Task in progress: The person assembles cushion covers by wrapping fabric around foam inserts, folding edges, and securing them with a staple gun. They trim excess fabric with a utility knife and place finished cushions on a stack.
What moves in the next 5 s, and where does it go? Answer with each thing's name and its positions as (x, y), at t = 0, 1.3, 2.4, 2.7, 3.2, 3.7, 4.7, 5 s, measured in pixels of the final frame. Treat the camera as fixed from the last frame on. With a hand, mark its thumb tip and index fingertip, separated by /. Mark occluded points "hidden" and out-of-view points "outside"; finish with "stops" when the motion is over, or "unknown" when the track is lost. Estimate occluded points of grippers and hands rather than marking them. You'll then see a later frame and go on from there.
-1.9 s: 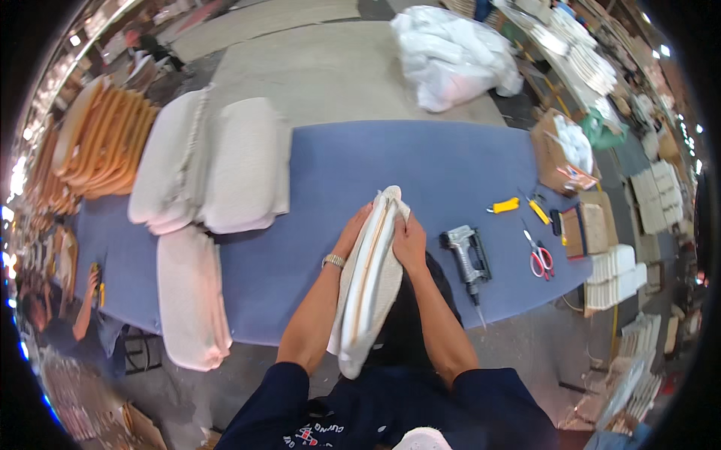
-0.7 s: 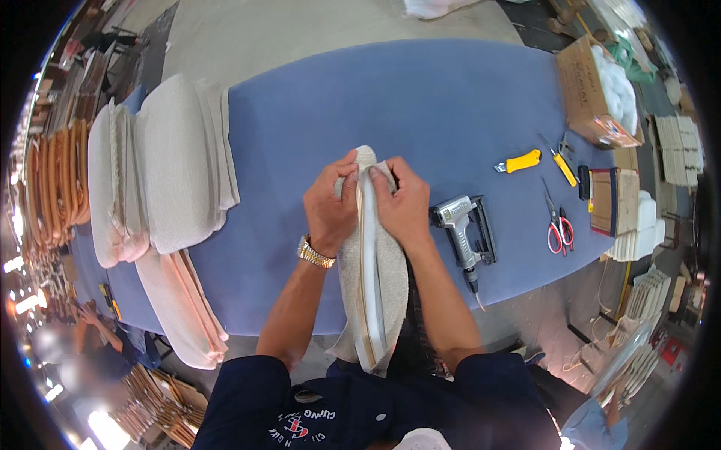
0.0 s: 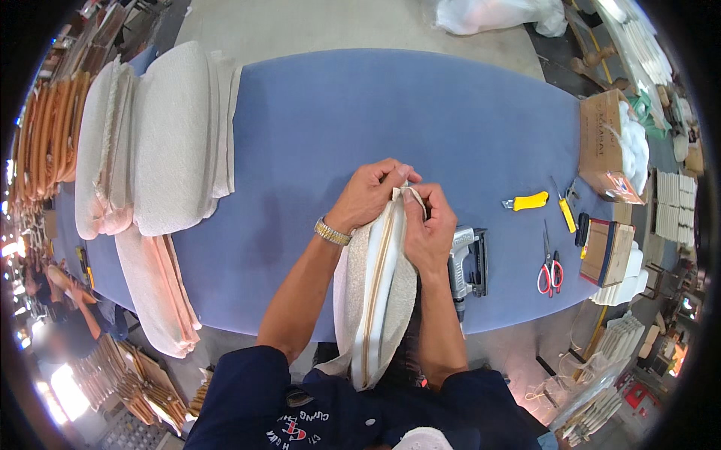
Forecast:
beige fabric-covered cushion panel: (375, 287) (364, 267) (366, 263) (364, 261) (366, 255) (357, 254) (360, 275) (350, 275)
silver pneumatic staple gun: (466, 262) (466, 262) (482, 251) (439, 249) (436, 248) (440, 239) (456, 251) (452, 258)
left hand: (405, 167)/(413, 181) (385, 213)/(400, 177) (387, 223)/(397, 170) (383, 228)/(398, 171) (382, 231)/(402, 171) (382, 234)/(399, 163) (374, 144)/(396, 158) (375, 128)/(386, 171)
right hand: (405, 198)/(407, 197) (367, 262)/(373, 238) (461, 263)/(470, 220) (423, 266)/(426, 210) (424, 275)/(417, 208) (432, 254)/(414, 195) (446, 269)/(451, 221) (434, 254)/(444, 225)

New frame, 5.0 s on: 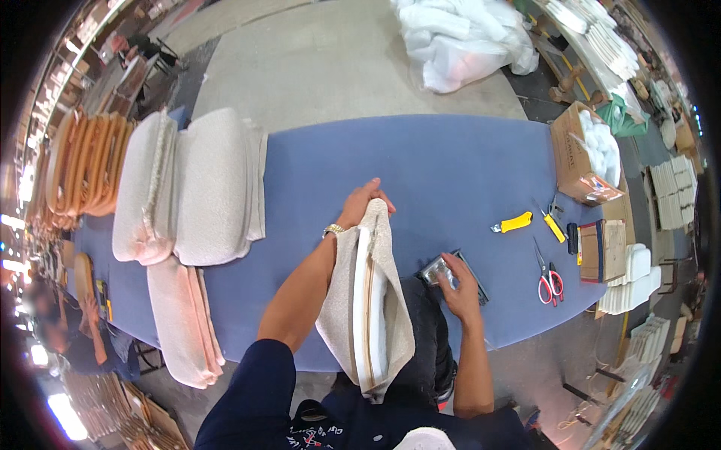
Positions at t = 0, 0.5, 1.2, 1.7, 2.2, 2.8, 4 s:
beige fabric-covered cushion panel: (368, 296) (369, 273) (289, 287) (290, 250) (294, 255) (317, 274) (318, 321)
left hand: (382, 177)/(392, 211) (373, 246)/(390, 205) (253, 274)/(239, 210) (224, 161)/(236, 135) (213, 215)/(199, 195) (250, 340)/(238, 320) (252, 339)/(268, 321)
right hand: (438, 278)/(444, 254) (413, 207)/(391, 170) (295, 284)/(304, 229) (299, 320)/(304, 297) (363, 290)/(353, 286) (379, 270)/(395, 228) (300, 367)/(291, 363)

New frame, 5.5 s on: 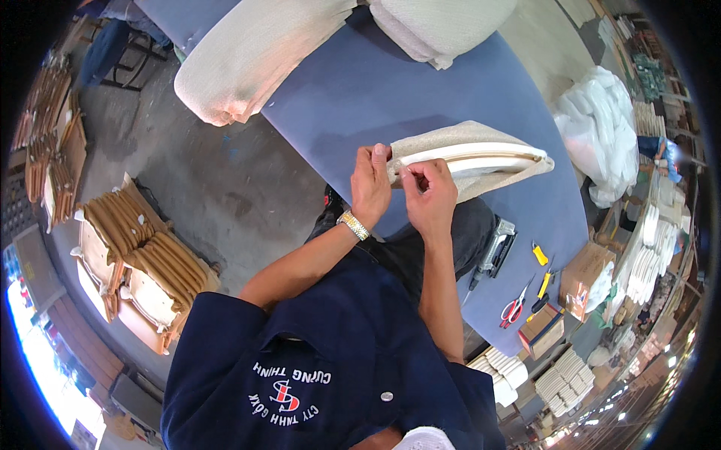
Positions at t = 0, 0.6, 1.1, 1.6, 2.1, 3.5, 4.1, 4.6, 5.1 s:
beige fabric-covered cushion panel: (471, 161) (465, 163) (462, 159) (465, 162) (467, 171) (460, 185) stops
silver pneumatic staple gun: (496, 247) (496, 247) (496, 247) (496, 247) (504, 228) (430, 255) (413, 259) (416, 246) (412, 250)
left hand: (380, 148)/(382, 150) (388, 212)/(393, 182) (383, 207)/(385, 177) (380, 213)/(388, 185) (379, 213)/(391, 187) (385, 222)/(404, 192) (381, 226)/(399, 197) (378, 221)/(390, 181) (374, 225)/(394, 189)
right hand: (403, 172)/(411, 171) (397, 197)/(407, 192) (398, 193)/(403, 192) (392, 204)/(400, 202) (489, 229)/(499, 226) (411, 261)/(421, 243) (406, 258)/(414, 240) (403, 254)/(410, 234) (400, 260)/(408, 241)

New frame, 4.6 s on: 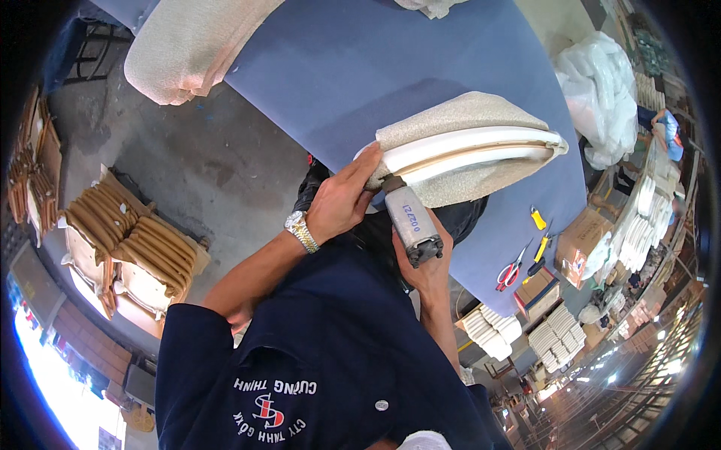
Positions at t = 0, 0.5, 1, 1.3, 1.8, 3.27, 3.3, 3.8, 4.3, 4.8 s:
beige fabric-covered cushion panel: (464, 150) (462, 155) (469, 150) (467, 147) (464, 104) (483, 171) (485, 171) (508, 165) (518, 165) (515, 167)
silver pneumatic staple gun: (411, 222) (407, 228) (437, 242) (503, 245) (482, 233) stops
yellow utility knife: (539, 219) (539, 219) (539, 219) (539, 219) (539, 219) (582, 222) (585, 222) (580, 189) (574, 178) (572, 171)
left hand: (367, 194)/(380, 149) (363, 198)/(384, 157) (371, 189)/(385, 148) (381, 181)/(384, 135) (377, 25)/(447, 6) (530, 110)/(545, 103) (531, 114)/(544, 104) (537, 119)/(539, 108) (536, 116)/(534, 112) (531, 113)/(528, 109)
right hand: (397, 233)/(404, 210) (394, 240)/(402, 218) (418, 247)/(436, 226) (485, 242)/(501, 240) (462, 223)/(483, 217) (571, 205)/(572, 183) (570, 203)/(571, 179) (564, 157)/(563, 149) (553, 142)/(558, 138) (548, 136)/(555, 131)

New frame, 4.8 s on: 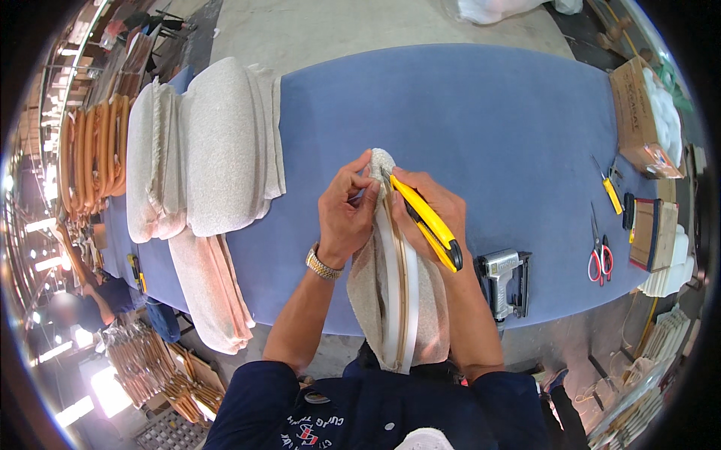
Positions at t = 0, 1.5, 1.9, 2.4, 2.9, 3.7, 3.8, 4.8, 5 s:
yellow utility knife: (426, 219) (421, 221) (418, 220) (420, 223) (416, 235) (424, 226) (422, 225) (414, 228) (473, 221)
left hand: (375, 184)/(372, 183) (361, 183)/(357, 181) (360, 184)/(358, 183) (362, 184)/(359, 185) (356, 181)/(352, 179) (355, 181)/(350, 177) (353, 180)/(348, 178) (359, 176)/(355, 175) (361, 173)/(359, 168)
right hand: (396, 194)/(398, 174) (390, 191)/(395, 173) (389, 190)/(394, 173) (391, 196)/(396, 181) (389, 209)/(392, 190) (390, 196)/(399, 176) (388, 195)/(395, 176) (385, 200)/(391, 180) (447, 192)/(452, 178)

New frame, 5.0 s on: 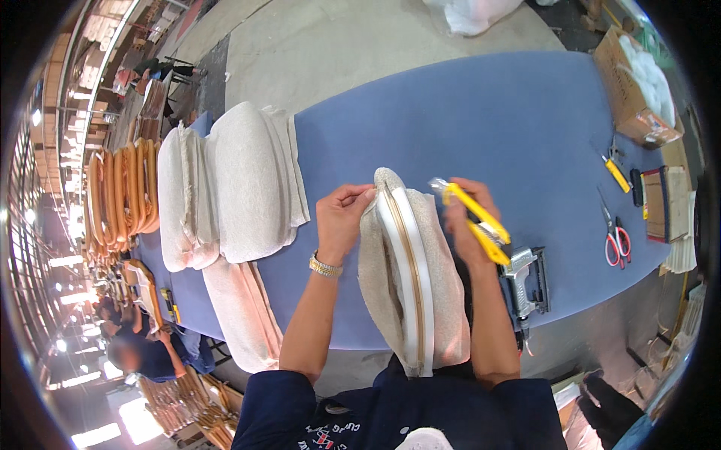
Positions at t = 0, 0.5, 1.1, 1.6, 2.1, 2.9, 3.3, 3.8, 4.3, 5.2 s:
beige fabric-covered cushion panel: (411, 273) (416, 280) (416, 265) (401, 263) (367, 279) stops
silver pneumatic staple gun: (524, 283) (524, 283) (524, 283) (524, 283) (536, 250) (552, 240) stops
yellow utility knife: (474, 220) (512, 205) stops
left hand: (371, 193)/(370, 189) (346, 187)/(344, 176) (378, 153)/(371, 147) (355, 165)/(351, 172) (394, 297)/(393, 295) (466, 360)/(482, 347) (334, 281)/(330, 269) outside unknown
right hand: (449, 199)/(453, 186) (522, 231)/(542, 214) (440, 300)/(450, 279) (480, 293)/(492, 277) (534, 274)/(542, 266) (533, 345)/(530, 342) (506, 399)/(506, 401) (512, 296)/(525, 281) (445, 301)/(453, 281) (397, 283)/(420, 261)

